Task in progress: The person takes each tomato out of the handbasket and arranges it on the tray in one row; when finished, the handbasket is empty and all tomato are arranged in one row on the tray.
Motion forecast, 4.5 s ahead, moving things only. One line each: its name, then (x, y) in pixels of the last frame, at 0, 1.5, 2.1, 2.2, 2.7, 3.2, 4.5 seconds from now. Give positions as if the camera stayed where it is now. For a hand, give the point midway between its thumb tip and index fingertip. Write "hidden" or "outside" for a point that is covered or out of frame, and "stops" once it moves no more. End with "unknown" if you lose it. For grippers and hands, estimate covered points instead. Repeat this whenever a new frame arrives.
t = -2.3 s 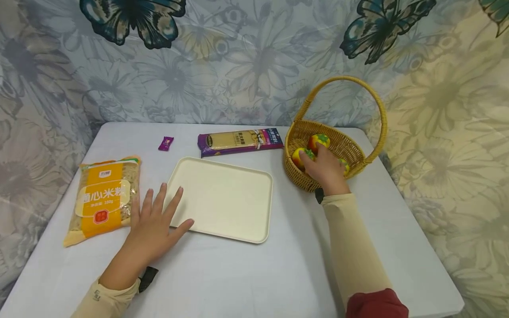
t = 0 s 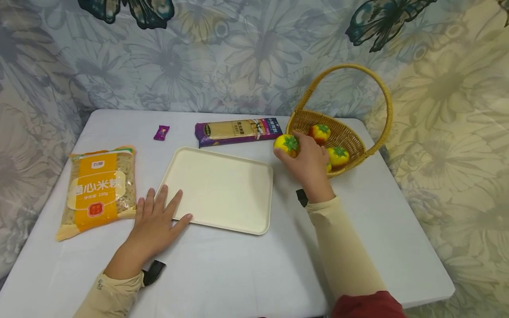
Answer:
yellow-red tomato: (286, 147) (262, 176) stops
yellow-red tomato: (327, 167) (327, 167) (322, 164) (321, 163) (318, 161) (316, 161) (282, 144)
right hand: (292, 141) (268, 170) (308, 148) (316, 147) (324, 158) (322, 157) (283, 137)

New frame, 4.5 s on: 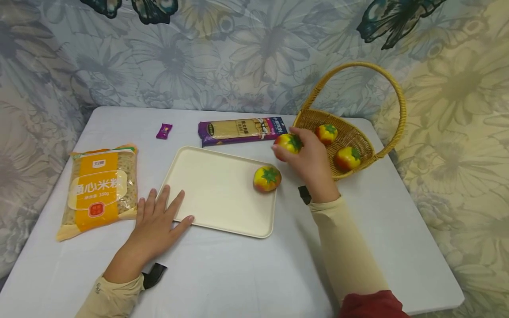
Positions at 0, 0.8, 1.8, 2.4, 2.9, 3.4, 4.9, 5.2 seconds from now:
yellow-red tomato: (288, 146) (239, 168) stops
yellow-red tomato: (326, 134) (326, 134) (326, 134) (323, 135) (324, 134) (326, 128) (220, 161) (220, 162)
right hand: (289, 138) (238, 165) (260, 142) (339, 120) (333, 131) (337, 123) (225, 158) (226, 158)

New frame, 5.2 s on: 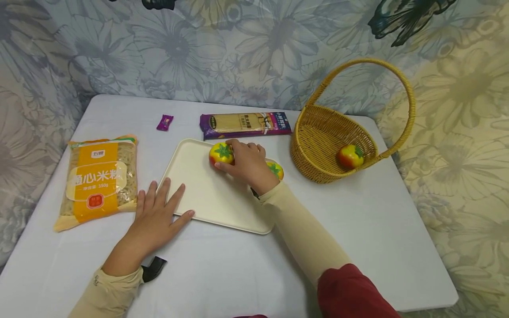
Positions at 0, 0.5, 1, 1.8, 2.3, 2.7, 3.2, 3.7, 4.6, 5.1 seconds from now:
yellow-red tomato: (351, 156) (351, 156) (351, 156) (358, 150) (362, 147) (336, 138) (327, 130) (322, 125) (320, 123) (322, 116)
wicker handbasket: (334, 145) (334, 145) (334, 145) (334, 145) (340, 143) (340, 143) (341, 139) (340, 135) stops
right hand: (228, 153) (263, 135) (361, 120) (354, 137) (348, 140) (349, 136) (343, 130) (334, 125) (329, 118) (329, 109)

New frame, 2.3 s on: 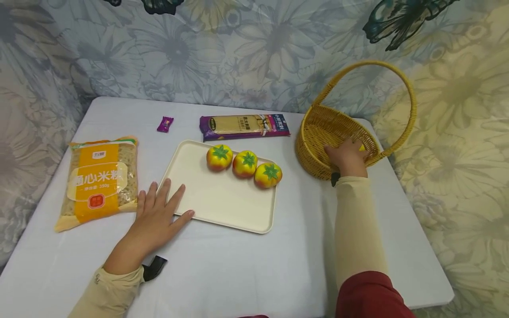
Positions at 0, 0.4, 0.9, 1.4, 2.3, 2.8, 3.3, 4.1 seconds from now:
yellow-red tomato: (358, 148) (333, 139) (324, 131) (320, 127) (317, 125) (319, 118) (286, 83) hidden
wicker handbasket: (337, 144) (337, 144) (338, 140) (337, 136) stops
right hand: (345, 141) (346, 137) (340, 132) (331, 127) (326, 120) (326, 111) (287, 79) unknown

